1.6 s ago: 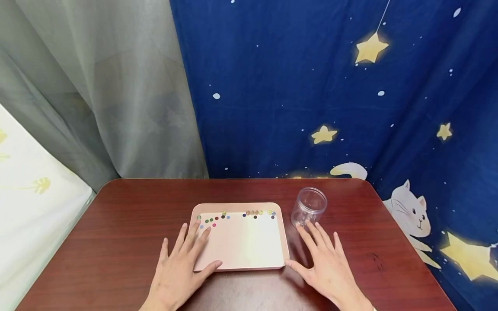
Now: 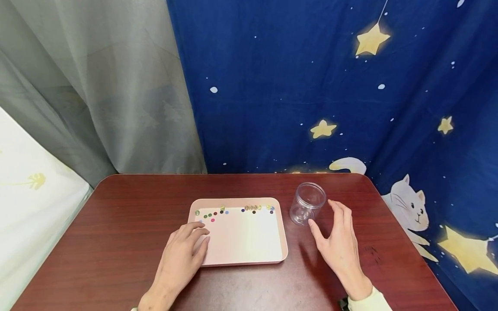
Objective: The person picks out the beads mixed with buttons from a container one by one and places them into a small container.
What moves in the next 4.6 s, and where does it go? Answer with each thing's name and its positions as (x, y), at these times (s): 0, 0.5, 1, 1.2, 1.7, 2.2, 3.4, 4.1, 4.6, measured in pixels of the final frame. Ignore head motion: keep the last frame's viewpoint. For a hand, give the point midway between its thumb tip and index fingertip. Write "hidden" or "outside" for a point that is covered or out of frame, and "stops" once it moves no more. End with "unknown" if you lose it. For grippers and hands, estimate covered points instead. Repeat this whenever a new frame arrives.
left hand: (203, 237) (206, 234) (207, 232) (208, 232) (213, 232) (214, 231) (213, 225) (202, 221) (195, 220)
right hand: (316, 212) (315, 208) (313, 205) (312, 205) (311, 200) (309, 198) (307, 197) unknown

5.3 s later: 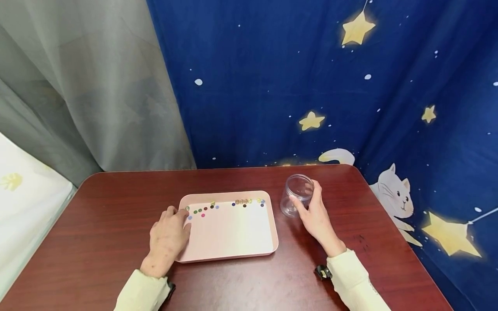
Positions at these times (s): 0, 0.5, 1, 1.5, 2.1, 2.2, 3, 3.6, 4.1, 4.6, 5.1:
left hand: (183, 219) (181, 219) (183, 212) (185, 210) (183, 206) (183, 202) (189, 204) (186, 204) (187, 207) (189, 210) (193, 213)

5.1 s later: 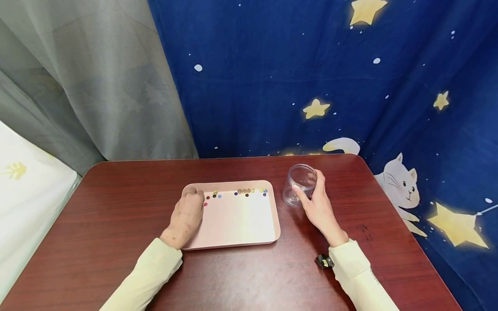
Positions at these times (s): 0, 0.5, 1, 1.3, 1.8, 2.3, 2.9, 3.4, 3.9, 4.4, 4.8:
clear greenish glass bead: hidden hidden (201, 203) (201, 203) (208, 198) (215, 194) (219, 193) (226, 190) (230, 190) (234, 189) (239, 188)
left hand: (195, 203) (196, 206) (196, 205) (197, 206) (203, 201) (209, 197) (215, 196) (221, 192) (226, 192) (231, 191) (235, 190)

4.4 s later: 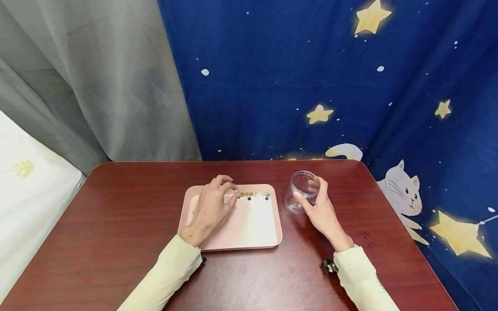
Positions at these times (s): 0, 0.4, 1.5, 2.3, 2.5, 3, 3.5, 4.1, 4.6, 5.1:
clear greenish glass bead: (237, 192) (242, 191) (248, 190) (252, 189) (254, 188) (257, 189) (259, 188) (263, 188) (266, 190) (270, 189)
left hand: (234, 194) (238, 193) (244, 192) (248, 191) (250, 190) (253, 191) (255, 191) (259, 190) (262, 191) (266, 190)

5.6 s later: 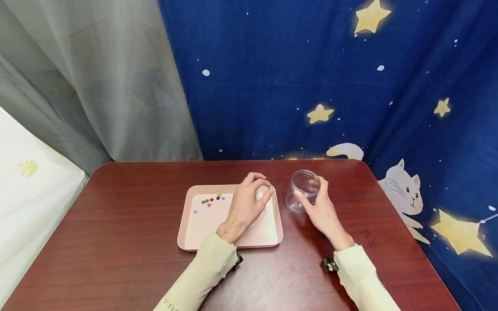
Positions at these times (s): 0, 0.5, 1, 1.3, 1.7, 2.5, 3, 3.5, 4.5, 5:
clear greenish glass bead: (272, 188) (278, 186) (279, 187) (283, 186) (283, 187) (287, 187) (292, 186) (295, 184) (301, 184) (301, 184)
left hand: (268, 189) (276, 189) (277, 190) (280, 189) (281, 189) (284, 189) (289, 187) (293, 185) (298, 185) (298, 185)

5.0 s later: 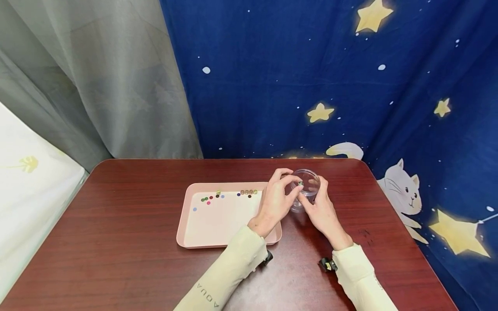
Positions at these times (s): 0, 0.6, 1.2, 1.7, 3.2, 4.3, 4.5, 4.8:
left hand: (298, 184) (298, 183) (293, 183) (278, 184) (257, 188) (237, 190) (234, 190) (230, 191)

